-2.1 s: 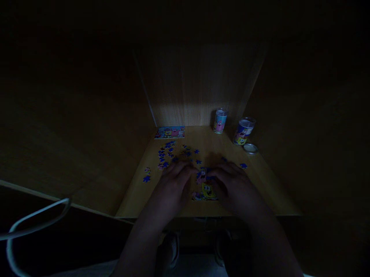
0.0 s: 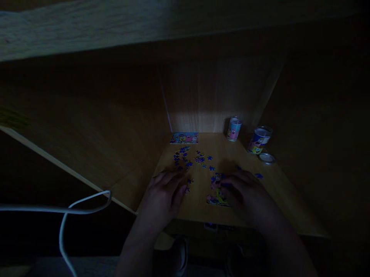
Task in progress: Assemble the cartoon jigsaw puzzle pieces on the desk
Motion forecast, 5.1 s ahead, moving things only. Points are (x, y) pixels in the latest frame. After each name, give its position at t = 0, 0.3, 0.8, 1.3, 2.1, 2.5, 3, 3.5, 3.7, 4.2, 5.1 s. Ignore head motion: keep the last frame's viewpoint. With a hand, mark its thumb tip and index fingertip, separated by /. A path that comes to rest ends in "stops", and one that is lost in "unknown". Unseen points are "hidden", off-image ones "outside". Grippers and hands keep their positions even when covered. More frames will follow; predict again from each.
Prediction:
pink and blue jigsaw piece: (164, 171) (164, 171) (164, 171) (164, 171) (164, 171) hidden hidden hidden (195, 186) (202, 187) (202, 186)
left hand: (184, 186)/(188, 179) (191, 190)/(191, 172) (196, 192)/(198, 178) (192, 183)/(194, 178) (199, 190)/(199, 195) (160, 189)/(165, 175) (169, 189)/(176, 176) (182, 199)/(190, 187) (191, 199)/(198, 185) (201, 203)/(208, 199) (191, 185)/(185, 170)
right hand: (225, 187)/(220, 185) (232, 182)/(227, 180) (266, 184)/(259, 169) (253, 183)/(249, 170) (238, 180)/(235, 174) stops

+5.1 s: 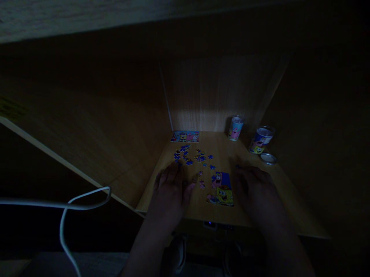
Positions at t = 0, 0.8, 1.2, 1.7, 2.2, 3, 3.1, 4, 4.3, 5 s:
pink and blue jigsaw piece: (202, 185) hidden hidden (190, 180) (191, 182) (201, 184) (203, 184) (212, 185) (205, 184) (185, 180)
left hand: (191, 184)/(185, 169) (200, 189)/(205, 182) (194, 182)/(195, 183) (189, 188)/(189, 176) (192, 185)/(192, 183) (197, 187)/(200, 184) (200, 188)/(203, 185) (207, 186)/(213, 186) (191, 186)/(207, 178) (165, 183)/(173, 183)

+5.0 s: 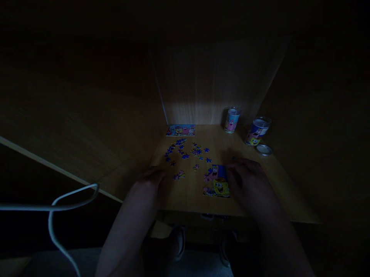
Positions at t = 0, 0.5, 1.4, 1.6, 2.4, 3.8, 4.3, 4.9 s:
pink and blue jigsaw piece: (181, 175) (184, 174) (210, 182) (211, 183) hidden hidden hidden hidden
blue and pink jigsaw piece: (176, 177) (176, 177) (176, 177) (176, 177) (176, 177) (176, 177) (176, 177) (183, 172)
left hand: (160, 179)/(169, 177) (183, 177)/(182, 176) (208, 184)/(215, 182) (206, 184)/(212, 185) (206, 184)/(215, 186) (170, 180)/(184, 171) (160, 180)/(169, 178) (178, 174)/(179, 176)

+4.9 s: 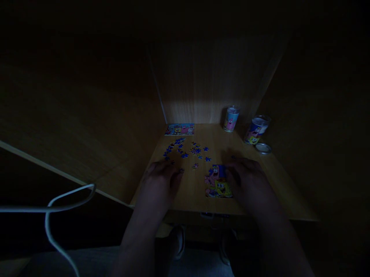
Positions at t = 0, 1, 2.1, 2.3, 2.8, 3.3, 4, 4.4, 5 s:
blue and pink jigsaw piece: (182, 171) (204, 178) (208, 181) (208, 181) (207, 180) (207, 179) (203, 175) stops
left hand: (177, 173)/(178, 175) (199, 177)/(201, 179) (204, 179)/(210, 178) (206, 179)/(213, 181) (201, 180)/(207, 181) (201, 178)/(209, 179) (197, 174)/(201, 176) (198, 175)/(203, 176) (199, 177)/(203, 176)

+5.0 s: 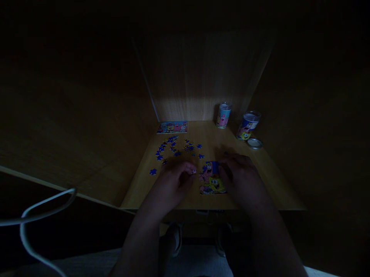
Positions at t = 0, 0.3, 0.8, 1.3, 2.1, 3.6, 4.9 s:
blue and pink jigsaw piece: (194, 172) (197, 175) (199, 176) (204, 181) stops
left hand: (192, 175)/(196, 174) (196, 177)/(199, 177) (195, 177)/(202, 179) (201, 182)/(205, 184) (203, 185)/(205, 186) (201, 181)/(204, 182) (198, 180)/(201, 183)
right hand: (221, 167)/(218, 165) (221, 167)/(218, 165) (222, 167)/(218, 165) (222, 167)/(218, 165) (222, 167)/(218, 164) (214, 174)/(210, 173) (214, 175)/(209, 173)

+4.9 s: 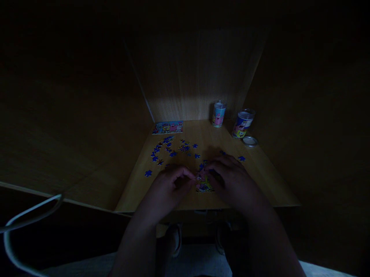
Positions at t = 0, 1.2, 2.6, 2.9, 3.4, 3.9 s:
left hand: (193, 180)/(196, 183) (194, 181)/(200, 183) (183, 171)/(189, 172) (183, 171)/(190, 171) (183, 171)/(191, 171) (187, 173)/(193, 175)

